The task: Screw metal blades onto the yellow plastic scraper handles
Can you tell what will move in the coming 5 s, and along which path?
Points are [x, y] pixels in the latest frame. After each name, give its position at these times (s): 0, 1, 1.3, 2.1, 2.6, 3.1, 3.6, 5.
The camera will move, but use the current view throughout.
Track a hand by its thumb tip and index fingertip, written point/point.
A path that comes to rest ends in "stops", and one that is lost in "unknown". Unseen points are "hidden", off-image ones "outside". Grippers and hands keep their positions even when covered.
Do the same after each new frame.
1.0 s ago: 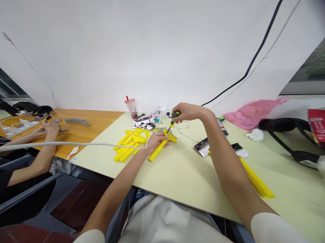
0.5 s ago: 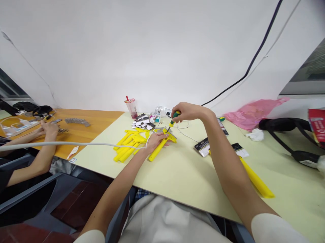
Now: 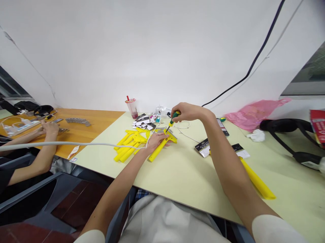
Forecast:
left hand: [170, 136]/[170, 136] [167, 133]/[168, 134] [167, 133]/[167, 133] [168, 133]/[166, 134] [168, 133]/[166, 134] [169, 133]/[165, 133] [169, 133]/[161, 130] [168, 132]/[163, 130]

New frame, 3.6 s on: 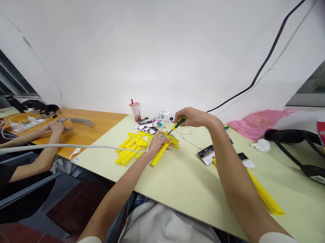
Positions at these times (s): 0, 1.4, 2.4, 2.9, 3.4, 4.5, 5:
green and yellow screwdriver: [176, 126] [176, 124] [178, 124] [179, 124] [179, 123] [183, 97] [169, 125]
left hand: [172, 138]/[164, 135] [171, 137]/[166, 134] [172, 138]/[169, 136] [171, 139]/[168, 137] [170, 141]/[167, 138] [170, 141]/[169, 139] [171, 140]/[170, 138]
right hand: [181, 126]/[177, 124] [181, 125]/[178, 123] [175, 122]/[179, 121] [177, 122]/[180, 120] [177, 120]/[182, 119] [176, 95]/[181, 99] [168, 137]/[172, 132]

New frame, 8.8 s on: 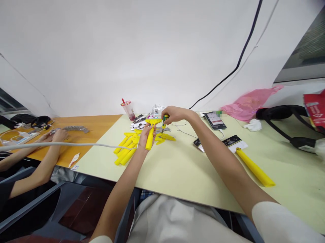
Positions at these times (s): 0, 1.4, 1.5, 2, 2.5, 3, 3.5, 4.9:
green and yellow screwdriver: [165, 124] [162, 126] [163, 126] [163, 123] [162, 122] [162, 121] [163, 120] [176, 118]
left hand: [153, 126]/[149, 123] [153, 126]/[149, 123] [153, 126]/[149, 123] [155, 128]/[150, 127] [155, 129]/[150, 128] [156, 130]/[151, 129] stops
right hand: [165, 125]/[164, 122] [162, 129]/[162, 125] [162, 129]/[163, 125] [163, 127]/[163, 124] [164, 125]/[163, 122] [162, 125]/[162, 122] [163, 124]/[162, 121] [176, 118]/[176, 115]

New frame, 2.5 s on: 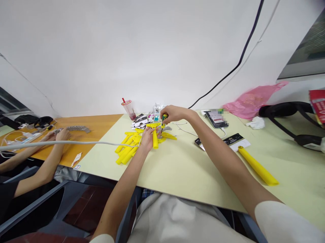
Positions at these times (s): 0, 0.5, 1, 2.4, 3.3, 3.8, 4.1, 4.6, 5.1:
green and yellow screwdriver: [163, 121] [162, 120] [164, 119] [176, 117] [182, 119] [179, 115] [177, 115] stops
right hand: [164, 124]/[163, 121] [163, 124]/[163, 121] [164, 123]/[163, 120] [176, 117]/[176, 114] [183, 119]/[182, 115] [179, 117]/[180, 113] [176, 116]/[178, 112] stops

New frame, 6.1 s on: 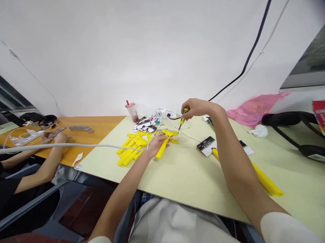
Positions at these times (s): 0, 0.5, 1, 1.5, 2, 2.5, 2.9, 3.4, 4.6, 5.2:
green and yellow screwdriver: [183, 119] [186, 118] [186, 119] [186, 119] [185, 117] [191, 125] [196, 133] [202, 136] [192, 136] [197, 139]
yellow plastic scraper handle: [164, 144] [169, 151] [170, 153] [170, 153] [169, 152] [168, 153] [165, 152] [167, 151] [165, 155] [163, 152]
left hand: [169, 137]/[165, 134] [177, 146]/[175, 142] [178, 147]/[176, 144] [178, 147]/[176, 143] [178, 147]/[178, 143] [177, 144]/[177, 142] [175, 142]/[176, 144] [176, 144]/[180, 146] [176, 147]/[180, 148] [172, 145]/[171, 146]
right hand: [181, 120]/[184, 117] [183, 119]/[187, 116] [183, 119]/[187, 116] [183, 120]/[187, 117] [184, 116]/[187, 114] [192, 122]/[197, 124] [199, 130]/[204, 135] [197, 137]/[200, 143] [179, 144]/[189, 146] [184, 145]/[197, 147]

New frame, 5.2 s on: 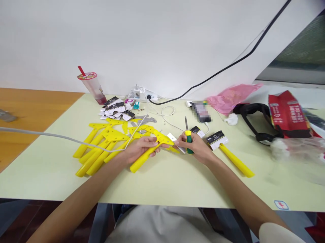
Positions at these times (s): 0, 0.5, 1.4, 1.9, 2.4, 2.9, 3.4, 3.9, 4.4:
green and yellow screwdriver: [188, 134] [184, 140] [180, 145] [185, 140] [182, 143] stops
yellow plastic scraper handle: [148, 153] [146, 153] [150, 155] [148, 156] [148, 159] stops
flat metal blade: [176, 142] [172, 148] [168, 154] [172, 151] [169, 157] [169, 154] [168, 159] [166, 162] [166, 157]
yellow plastic clamp plate: [173, 149] [166, 148] [163, 147] [167, 145] [166, 153] [166, 151] [165, 155] [164, 157] [164, 153]
left hand: [160, 143]/[157, 144] [157, 139]/[157, 139] [159, 141]/[160, 140] [161, 139]/[159, 146] [168, 149]/[161, 154] [168, 147]/[163, 153] [169, 149]/[162, 155] [170, 151]/[165, 159] [169, 151]/[164, 155]
right hand: [175, 143]/[186, 143] [169, 149]/[180, 151] [165, 150]/[181, 151] [170, 147]/[184, 147] [167, 153]/[181, 150] [167, 151]/[179, 149] [166, 154]/[178, 149] [164, 156]/[178, 149] [164, 151]/[177, 149]

